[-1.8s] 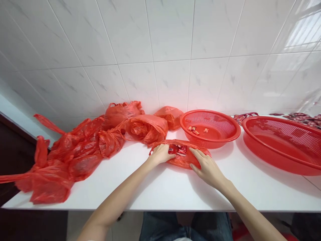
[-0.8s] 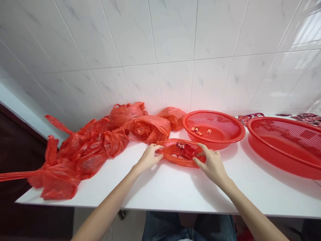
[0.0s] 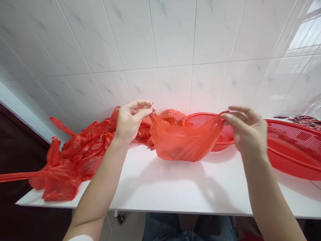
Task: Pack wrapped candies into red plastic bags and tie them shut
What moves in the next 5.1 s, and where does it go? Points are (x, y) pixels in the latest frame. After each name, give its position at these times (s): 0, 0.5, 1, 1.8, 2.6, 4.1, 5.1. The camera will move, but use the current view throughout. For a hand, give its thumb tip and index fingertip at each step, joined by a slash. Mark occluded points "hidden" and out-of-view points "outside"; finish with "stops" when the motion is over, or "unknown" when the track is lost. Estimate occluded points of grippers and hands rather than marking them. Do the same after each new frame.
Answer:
red plastic bag of candies: (184, 141) (187, 163) (188, 152) (185, 154) (183, 159) (177, 164) (179, 157)
left hand: (154, 110)/(152, 108) (193, 119)/(191, 105) (194, 114)/(192, 114) (168, 137)/(165, 123) (182, 133)/(182, 136) (180, 141)/(184, 146) (173, 140)/(170, 139)
right hand: (221, 117)/(226, 112) (188, 117)/(185, 105) (195, 126)/(196, 106) (201, 131)/(199, 136) (192, 134)/(192, 144) (186, 150)/(187, 138) (198, 142)/(194, 149)

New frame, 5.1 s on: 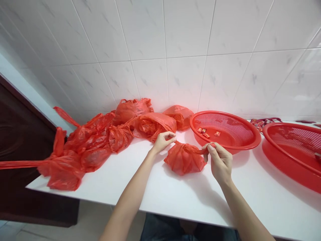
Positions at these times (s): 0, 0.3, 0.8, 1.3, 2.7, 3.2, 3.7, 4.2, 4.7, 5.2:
red plastic bag of candies: (185, 159) (184, 154) (191, 160) (198, 169) (88, 113) (91, 118) (94, 124) (98, 129) stops
red plastic bag: hidden hidden hidden hidden hidden hidden hidden (151, 130) (151, 132) (187, 160)
left hand: (179, 139)/(176, 138) (176, 136)/(175, 132) (202, 137)/(207, 128) (199, 130)/(203, 123) (69, 92)/(74, 96) unknown
right hand: (209, 145)/(203, 152) (214, 142)/(207, 147) (201, 149)/(203, 134) (187, 149)/(186, 146) (195, 148)/(191, 145) (202, 154)/(200, 156) (203, 154)/(201, 158) (199, 156)/(198, 161) (194, 161)/(191, 164) (188, 161)/(186, 148)

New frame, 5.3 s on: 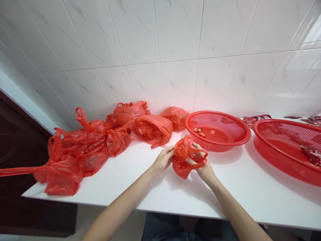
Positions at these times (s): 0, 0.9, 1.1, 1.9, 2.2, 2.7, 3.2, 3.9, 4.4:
red plastic bag: (186, 156) (180, 153) (183, 157) (191, 162) (187, 158) (186, 160) (188, 168) (193, 158) (198, 156)
left hand: (179, 150)/(182, 150) (170, 146)/(168, 138) (178, 150)/(176, 141) (181, 170)/(187, 159) (173, 161)/(176, 158) (168, 163)/(171, 151) (166, 166)/(175, 158) (159, 155)/(174, 154) (168, 160)/(178, 147)
right hand: (185, 157)/(185, 148) (189, 158)/(187, 147) (185, 159)/(189, 140) (200, 152)/(201, 152) (201, 158)/(200, 154) (205, 157)/(205, 154) (206, 167)/(202, 147) (217, 152)/(212, 154) (221, 140)/(223, 151)

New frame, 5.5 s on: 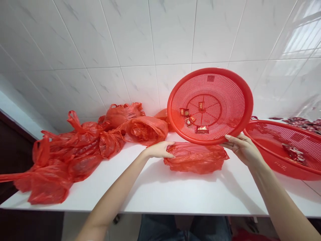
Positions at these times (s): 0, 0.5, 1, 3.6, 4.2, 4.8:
red plastic bag: (196, 159) (193, 158) (192, 161) (179, 162) (177, 163) (175, 161)
small red plastic colander basket: (209, 107) (199, 111) (192, 118) (208, 132) stops
few red and gold wrapped candies: (194, 119) (190, 134) hidden hidden hidden hidden
left hand: (173, 158)/(177, 144) (170, 156)/(176, 149) (167, 157)/(176, 148) (189, 135)/(184, 139) (161, 149)/(161, 143) (154, 135)/(154, 131)
right hand: (225, 135)/(223, 134) (220, 144)/(218, 143) (221, 149)/(221, 151) (279, 158)/(282, 162) (198, 152)/(200, 152) (198, 158)/(195, 156)

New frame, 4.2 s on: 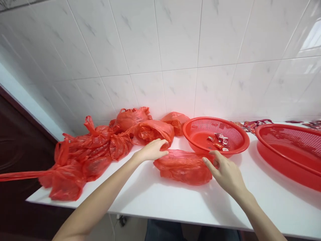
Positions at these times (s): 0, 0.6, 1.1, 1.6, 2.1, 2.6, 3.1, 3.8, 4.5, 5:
red plastic bag: (184, 167) (182, 166) (181, 153) (190, 162) (185, 158) (191, 164) (190, 168) (193, 170) (188, 172) (185, 166)
left hand: (168, 153)/(168, 147) (160, 139)/(161, 134) (156, 108)/(154, 106) (199, 124)/(197, 121) (192, 121)/(189, 117) (188, 130)/(192, 123) (187, 133)/(188, 130) (191, 151)/(192, 151) (190, 147)/(190, 143) (175, 136)/(171, 133)
right hand: (206, 157)/(208, 157) (205, 163)/(203, 162) (215, 115)/(215, 113) (180, 116)/(175, 106) (192, 136)/(188, 141) (187, 150)/(193, 149) (185, 132)/(185, 150) (189, 134)/(189, 144) (187, 141)/(187, 150) (197, 152)/(194, 156)

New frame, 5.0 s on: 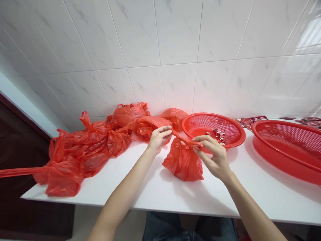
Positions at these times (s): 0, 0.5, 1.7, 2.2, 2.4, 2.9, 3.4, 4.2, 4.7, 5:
red plastic bag: (184, 160) (179, 160) (73, 105) (73, 121) (73, 128) (74, 141) stops
red plastic bag stuffed with spare bags: (151, 129) (151, 129) (151, 129) (151, 129) (151, 129) (151, 129) (155, 130) (159, 134) (166, 132) (160, 129)
right hand: (196, 146)/(194, 150) (202, 160)/(200, 165) (207, 165)/(206, 169) (202, 176)/(202, 183) (202, 176)/(202, 184) (202, 176)/(202, 184) (201, 176)/(201, 183) (168, 164)/(162, 146) (169, 155)/(175, 136) (162, 146)/(169, 130)

